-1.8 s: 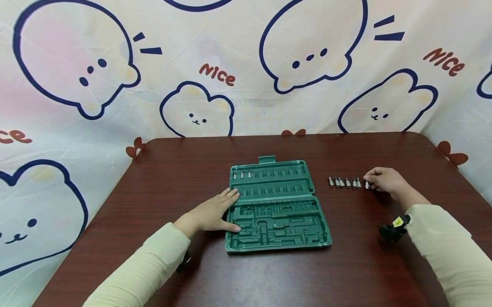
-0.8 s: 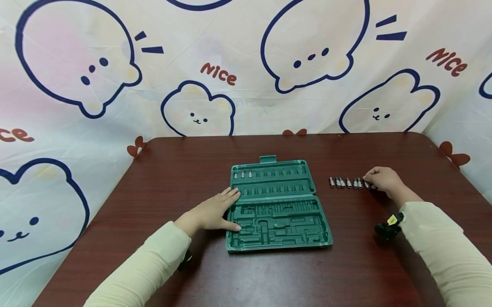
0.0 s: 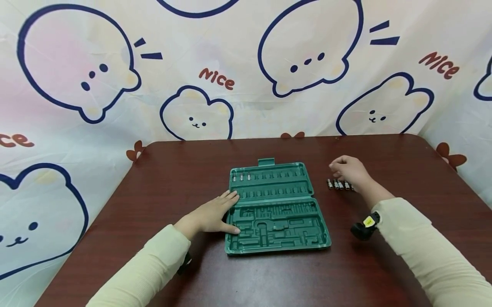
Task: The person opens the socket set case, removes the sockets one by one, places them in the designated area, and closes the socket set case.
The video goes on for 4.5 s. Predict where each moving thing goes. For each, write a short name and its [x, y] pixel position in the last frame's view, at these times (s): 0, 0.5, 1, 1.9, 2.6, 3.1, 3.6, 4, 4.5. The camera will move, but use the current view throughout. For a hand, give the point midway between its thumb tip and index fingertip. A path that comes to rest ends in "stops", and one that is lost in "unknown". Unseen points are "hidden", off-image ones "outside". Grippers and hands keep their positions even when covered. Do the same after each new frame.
small silver bit socket: [248, 177] [248, 177] [248, 177] [248, 177] [248, 177] [249, 176] [247, 174] [254, 171] [280, 168]
right hand: [326, 164] [288, 166] [262, 170] [243, 171] [242, 172] [242, 172] [242, 169] [249, 165] [276, 162]

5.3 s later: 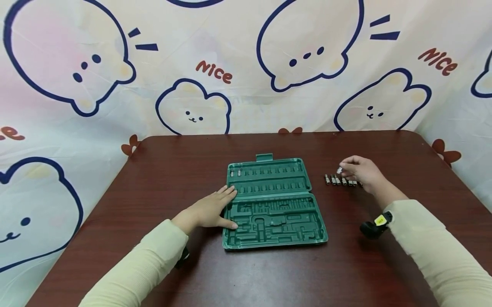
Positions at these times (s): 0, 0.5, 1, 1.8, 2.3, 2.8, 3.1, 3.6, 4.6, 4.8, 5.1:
small silver bit socket: [340, 170] [366, 176] [368, 180] stops
right hand: [335, 163] [360, 169] [361, 173] [360, 174] [355, 167] [319, 163] [293, 162] [258, 167] [236, 170] stops

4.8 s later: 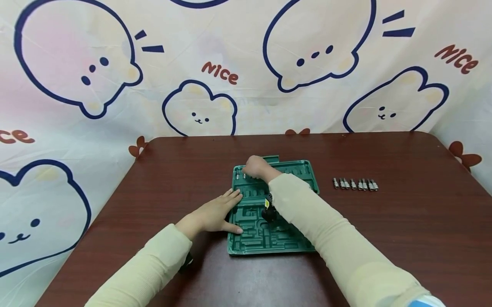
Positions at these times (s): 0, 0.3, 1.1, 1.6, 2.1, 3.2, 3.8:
small silver bit socket: [244, 176] [245, 175] [245, 174] [243, 171] [267, 172] [364, 174] [385, 184]
right hand: [241, 172] [240, 171] [239, 169] [239, 164] [262, 165] [360, 166] [379, 175]

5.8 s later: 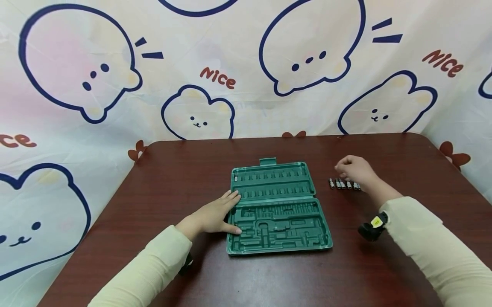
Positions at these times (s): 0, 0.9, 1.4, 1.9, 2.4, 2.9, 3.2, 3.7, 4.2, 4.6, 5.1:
small silver bit socket: [235, 178] [235, 178] [235, 178] [236, 178] [235, 178] [236, 178] [235, 177] [233, 174] [241, 173] [254, 170] [278, 166]
right hand: [332, 166] [246, 172] [231, 171] [230, 173] [230, 171] [230, 173] [229, 173] [228, 169] [236, 167] [249, 163] [274, 159]

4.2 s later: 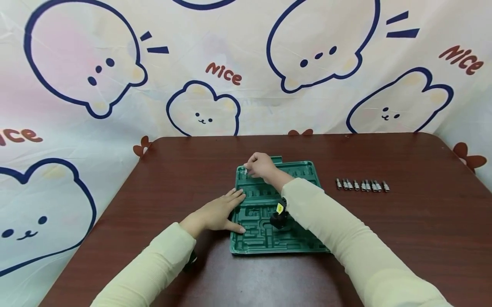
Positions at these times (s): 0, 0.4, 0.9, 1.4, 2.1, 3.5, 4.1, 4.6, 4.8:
small silver bit socket: [246, 171] [260, 168] [285, 165] [314, 168] [360, 178] [396, 187] stops
right hand: [241, 165] [254, 162] [280, 158] [309, 161] [355, 171] [387, 178] [386, 180] [387, 179] [389, 177]

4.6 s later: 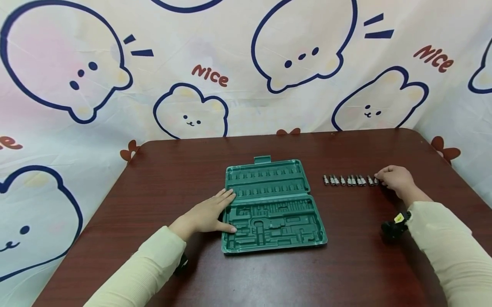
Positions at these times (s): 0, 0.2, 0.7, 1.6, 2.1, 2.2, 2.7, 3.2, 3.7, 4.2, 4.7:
green socket set case: [271, 206] [271, 206] [271, 206] [271, 206] [271, 206] [270, 205] [268, 200] [268, 200] [267, 202] [268, 208] [270, 222]
right hand: [371, 174] [372, 172] [354, 162] [295, 164] [293, 163] [293, 162] [295, 156] [299, 155] [301, 160] [304, 170] [307, 189]

